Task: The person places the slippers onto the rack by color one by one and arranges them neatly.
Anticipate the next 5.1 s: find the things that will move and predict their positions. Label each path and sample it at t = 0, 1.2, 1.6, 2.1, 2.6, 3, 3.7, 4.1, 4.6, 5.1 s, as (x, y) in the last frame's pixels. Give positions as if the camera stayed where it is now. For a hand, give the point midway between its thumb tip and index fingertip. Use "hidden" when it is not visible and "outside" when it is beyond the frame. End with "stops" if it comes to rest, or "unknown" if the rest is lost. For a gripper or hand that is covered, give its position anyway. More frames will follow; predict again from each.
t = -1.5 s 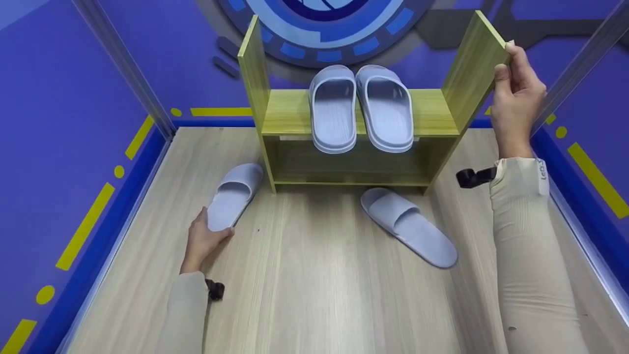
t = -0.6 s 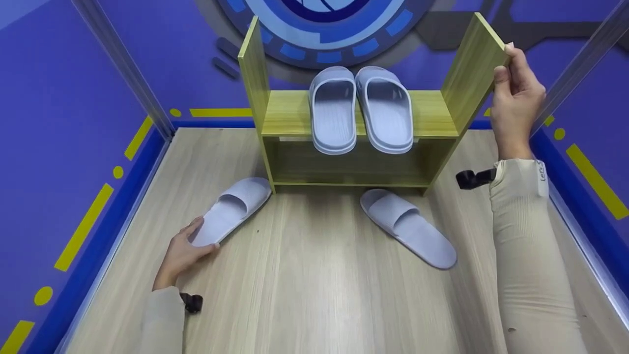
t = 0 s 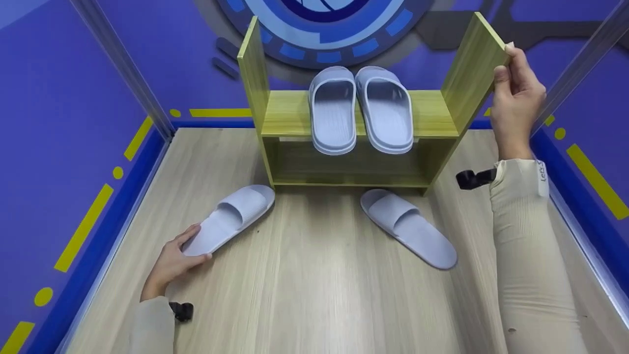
light gray slide slipper: (229, 220) (260, 216) (272, 209) (285, 202) (301, 197) (305, 193) (312, 188) (314, 184) stops
left hand: (211, 244) (238, 237) (249, 230) (264, 222) (279, 216) (285, 214) (295, 209) (300, 205) (298, 209) (301, 212)

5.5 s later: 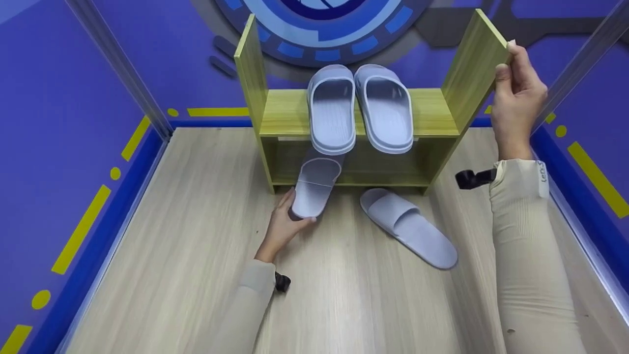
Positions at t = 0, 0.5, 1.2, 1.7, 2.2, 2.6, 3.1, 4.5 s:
light gray slide slipper: (319, 179) (327, 176) (330, 170) stops
left hand: (308, 207) (319, 204) (329, 198) (331, 195) (328, 195) (321, 190) (300, 159) (244, 62)
right hand: (503, 60) (502, 60) (501, 60) (501, 61) (502, 59) (513, 62) (490, 112) (431, 236)

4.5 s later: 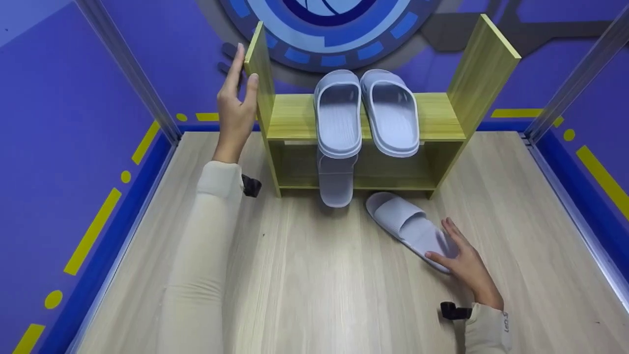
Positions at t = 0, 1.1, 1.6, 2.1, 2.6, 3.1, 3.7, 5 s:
light gray slide slipper: (413, 231) (413, 231) (413, 231) (412, 232) (411, 230) (411, 224) (409, 217) (401, 198)
right hand: (437, 240) (439, 253) (439, 253) (440, 254) (441, 253) (442, 248) (439, 241) (418, 229)

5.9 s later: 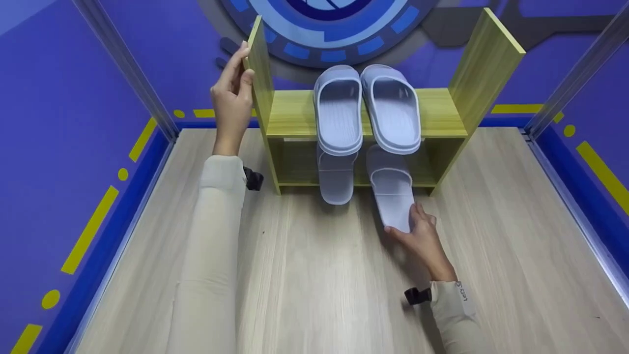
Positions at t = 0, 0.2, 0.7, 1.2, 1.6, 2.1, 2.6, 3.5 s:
light gray slide slipper: (392, 189) (389, 187) (384, 182) (382, 177) (381, 174) stops
right hand: (405, 220) (401, 218) (393, 214) (390, 206) (388, 200) (388, 197) stops

